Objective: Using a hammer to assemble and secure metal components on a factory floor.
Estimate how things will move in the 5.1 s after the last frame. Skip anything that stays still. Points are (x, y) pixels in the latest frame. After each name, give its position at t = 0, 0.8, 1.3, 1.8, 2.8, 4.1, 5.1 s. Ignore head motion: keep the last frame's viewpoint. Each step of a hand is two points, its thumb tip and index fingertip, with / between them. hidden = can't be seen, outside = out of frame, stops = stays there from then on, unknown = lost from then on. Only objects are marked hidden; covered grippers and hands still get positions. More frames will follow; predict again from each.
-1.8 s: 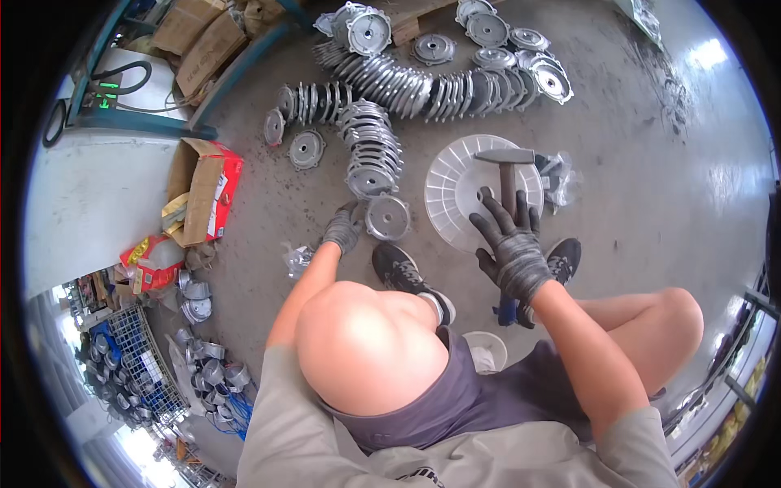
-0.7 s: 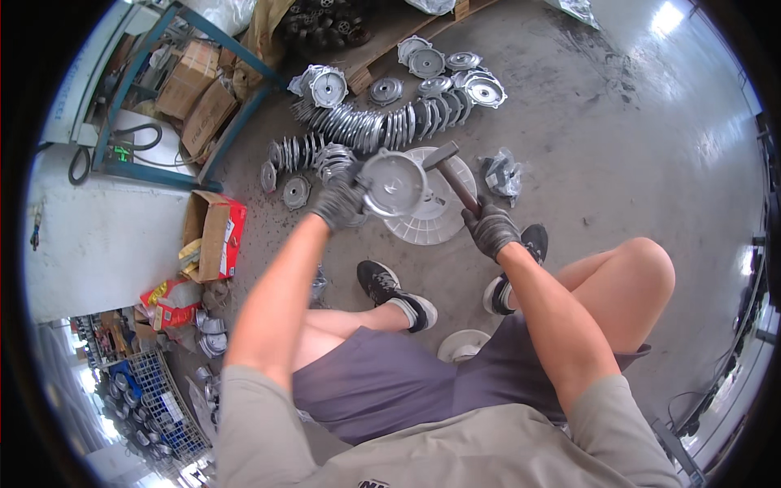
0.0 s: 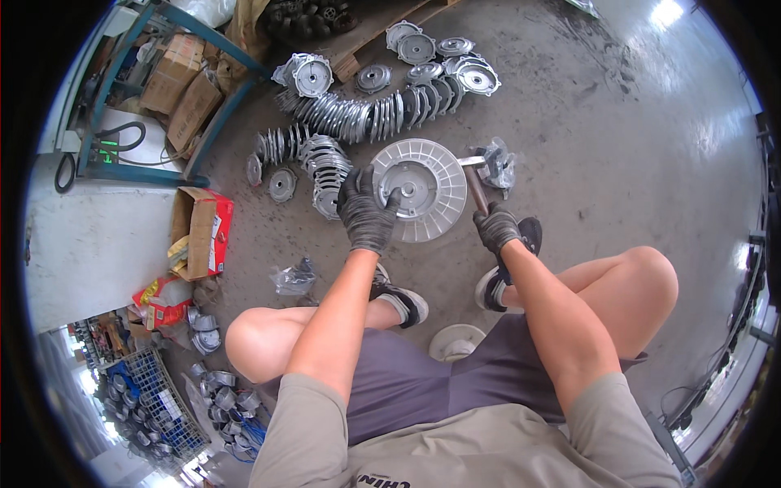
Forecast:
hammer with blue grip: (481, 201) (471, 244) (471, 244) (471, 244) (471, 244) (471, 244) (473, 188)
round aluminium cover plate: (405, 190) (415, 190) (418, 191) (420, 190) (425, 187) (428, 188) (405, 196)
small black seal ring: hidden hidden hidden (502, 140) (389, 193) (396, 183) (389, 188)
left hand: (393, 193)/(368, 171) (423, 206)/(403, 170) (424, 206)/(406, 171) (429, 204)/(408, 170) (445, 208)/(411, 166) (444, 209)/(411, 164) (424, 220)/(387, 177)
right hand: (476, 211)/(485, 208) (502, 200)/(504, 196) (509, 173)/(510, 169) (514, 145)/(515, 148) (436, 190)/(429, 180) (425, 189)/(422, 177) (463, 183)/(469, 187)

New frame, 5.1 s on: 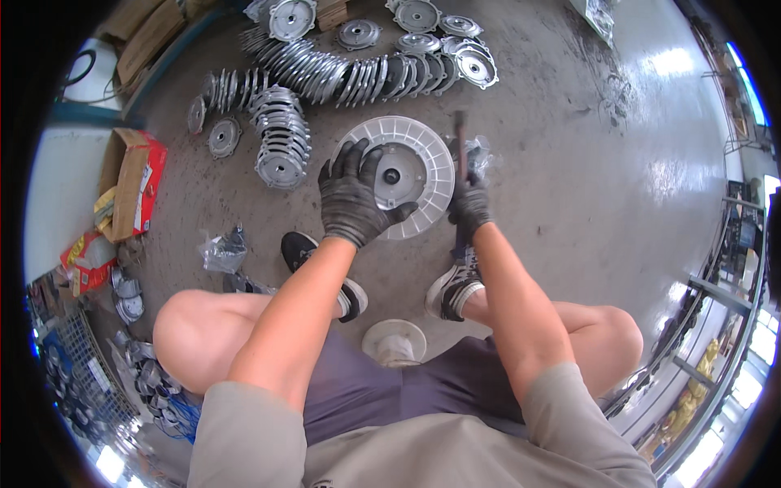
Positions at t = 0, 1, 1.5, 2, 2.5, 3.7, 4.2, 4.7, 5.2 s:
hammer with blue grip: (463, 181) (449, 218) (457, 218) (459, 222) (458, 223) (462, 221) (495, 209) (476, 211) (523, 284)
round aluminium cover plate: (392, 176) (423, 169) (425, 168) (423, 166) (433, 164) (437, 167) (436, 163) (403, 187) (388, 221)
small black seal ring: (392, 176) (392, 176) (392, 176) (392, 176) (392, 176) (392, 176) (392, 176) (425, 223) (451, 380)
left hand: (406, 208)/(377, 148) (436, 198)/(409, 138) (440, 201)/(410, 138) (435, 197)/(408, 137) (439, 197)/(418, 135) (444, 199)/(423, 140) (443, 198)/(417, 137) (376, 172)/(372, 149) (354, 229)/(342, 190)
right hand: (450, 170)/(454, 175) (456, 220)/(468, 216) (458, 223)/(471, 220) (455, 223)/(465, 221) (454, 224)/(467, 224) (456, 230)/(469, 228) (470, 206)/(482, 207) (456, 206)/(469, 191) (418, 222)/(422, 184)

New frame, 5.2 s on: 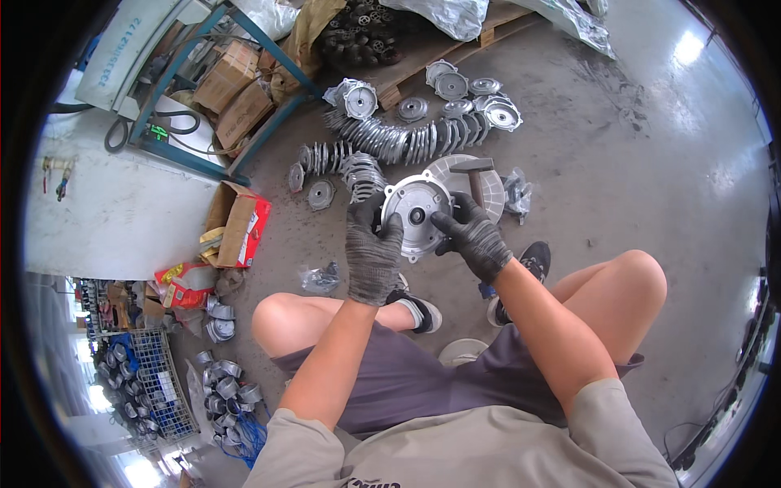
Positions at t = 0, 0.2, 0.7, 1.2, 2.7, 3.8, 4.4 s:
hammer with blue grip: (477, 201) (477, 201) (478, 202) (475, 197) (504, 196) (468, 220) (486, 200)
round aluminium cover plate: (417, 216) (413, 221) (411, 222) (409, 213) (293, 388) hidden hidden
round aluminium cover plate: (365, 213) (365, 213) (365, 213) (365, 213) (365, 213) (374, 228) (380, 178)
left hand: (395, 220)/(386, 196) (399, 226)/(383, 203) (406, 229)/(393, 210) (406, 221)/(391, 203) (290, 393)/(280, 398) (363, 233)/(356, 229) (366, 165)/(364, 164)
right hand: (434, 211)/(441, 198) (423, 216)/(434, 196) (416, 226)/(433, 193) (423, 215)/(435, 183) (495, 203)/(528, 175) (462, 236)/(494, 195) (474, 217)/(486, 223)

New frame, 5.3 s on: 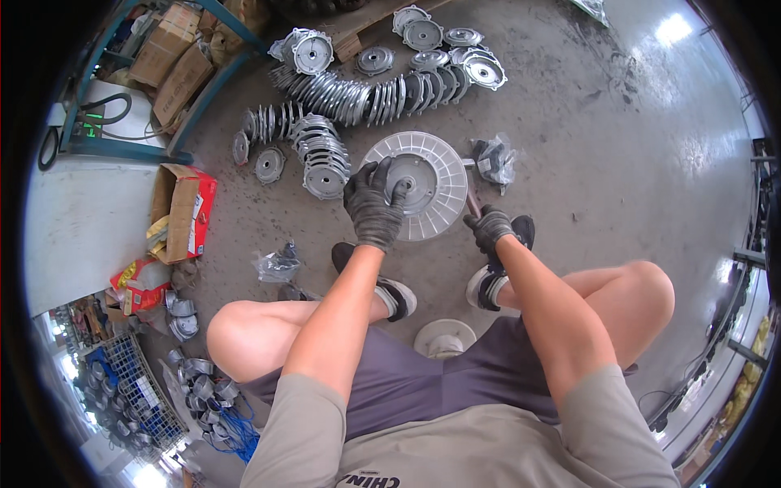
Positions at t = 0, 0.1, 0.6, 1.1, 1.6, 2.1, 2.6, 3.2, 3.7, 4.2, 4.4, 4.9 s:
hammer with blue grip: (476, 207) (472, 211) (466, 238) (466, 238) (466, 238) (466, 238) (466, 238) (466, 238) (466, 238) (473, 224) (474, 183) (433, 212)
left hand: (405, 188)/(384, 160) (413, 193)/(390, 162) (432, 204)/(404, 168) (424, 203)/(396, 168) (431, 204)/(400, 169) (431, 204)/(397, 166) (433, 204)/(399, 165) (432, 205)/(400, 164) (418, 203)/(394, 170) (418, 205)/(391, 173) (420, 202)/(392, 170) (434, 201)/(398, 164)
right hand: (465, 217)/(474, 221) (462, 219)/(472, 222) (474, 223)/(480, 218) (508, 169)/(508, 164) (515, 165)/(519, 164) (421, 177)/(424, 171) (427, 181)/(426, 176) (422, 184)/(424, 180) (477, 188)/(478, 186) (458, 216)/(463, 209) (471, 166)/(479, 168) (453, 217)/(468, 218)

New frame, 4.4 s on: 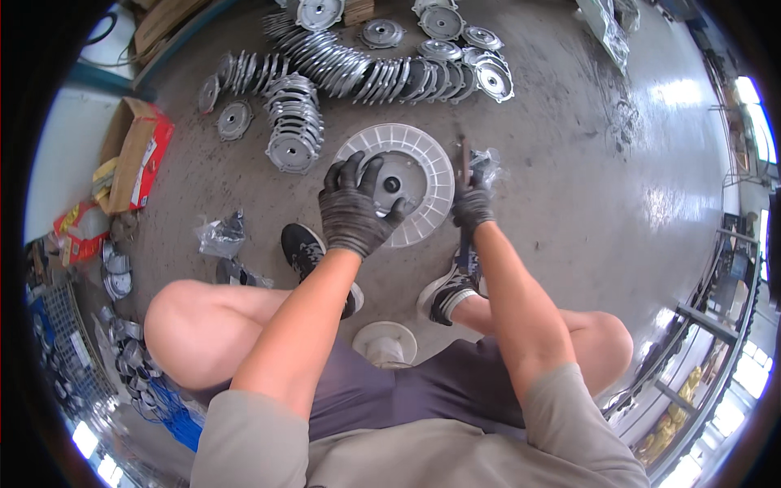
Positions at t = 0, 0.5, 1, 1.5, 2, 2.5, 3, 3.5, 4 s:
hammer with blue grip: (465, 195) (431, 233) (435, 226) (435, 227) (436, 235) (447, 224) (450, 228) (447, 230) (450, 235)
round aluminium cover plate: (392, 184) (406, 180) (404, 180) (403, 177) (415, 177) stops
left hand: (403, 202)/(382, 158) (418, 204)/(390, 154) (416, 204)/(388, 154) (414, 201)/(389, 153) (414, 200)/(396, 154) stops
right hand: (460, 172)/(466, 176) (439, 231)/(452, 233) (440, 227)/(454, 225) (437, 228)/(453, 227) (437, 232)/(454, 230) (444, 229)/(459, 228) (441, 232)/(455, 229) (439, 230)/(453, 225) (436, 232)/(449, 226)

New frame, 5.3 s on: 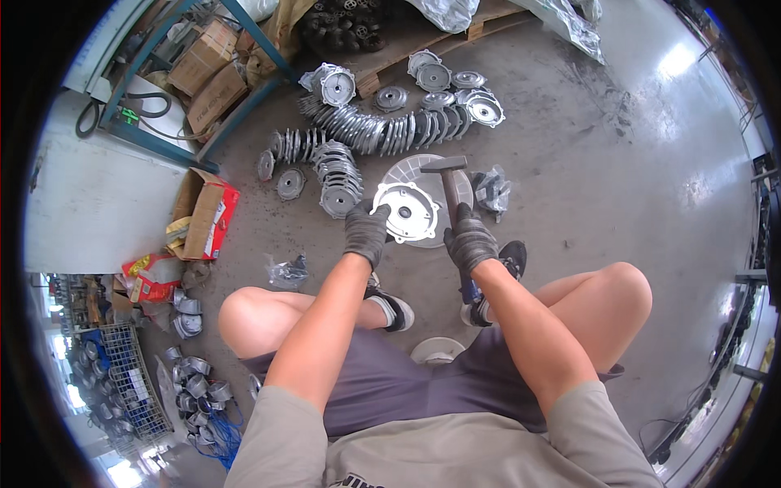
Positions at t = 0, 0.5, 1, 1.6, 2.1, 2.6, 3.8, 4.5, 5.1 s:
hammer with blue grip: (454, 213) (447, 207) (448, 199) (443, 225) (469, 209) (457, 207) (461, 211) (456, 218) (479, 209)
round aluminium cover plate: (404, 212) (384, 214) (381, 207) (168, 250) (274, 396) (336, 413) hidden hidden hidden
round aluminium cover plate: (340, 200) (340, 200) (340, 200) (340, 200) (340, 200) (340, 200) (336, 203) (295, 167) (416, 192)
small black seal ring: (404, 212) (384, 212) (381, 210) (170, 248) hidden hidden hidden hidden hidden
left hand: (384, 206)/(382, 198) (357, 214)/(351, 201) (366, 214)/(350, 199) (165, 258)/(153, 246) (272, 403)/(265, 404) (331, 425)/(331, 422) (331, 214)/(322, 207) (289, 155)/(283, 148) (397, 189)/(389, 186)
right hand: (448, 228)/(457, 212) (432, 192)/(415, 194) (387, 209)/(401, 192) (424, 195)/(426, 184) (453, 214)/(452, 187) (444, 220)/(439, 194) (443, 239)/(451, 209) (456, 238)/(466, 199) (477, 224)/(487, 206)

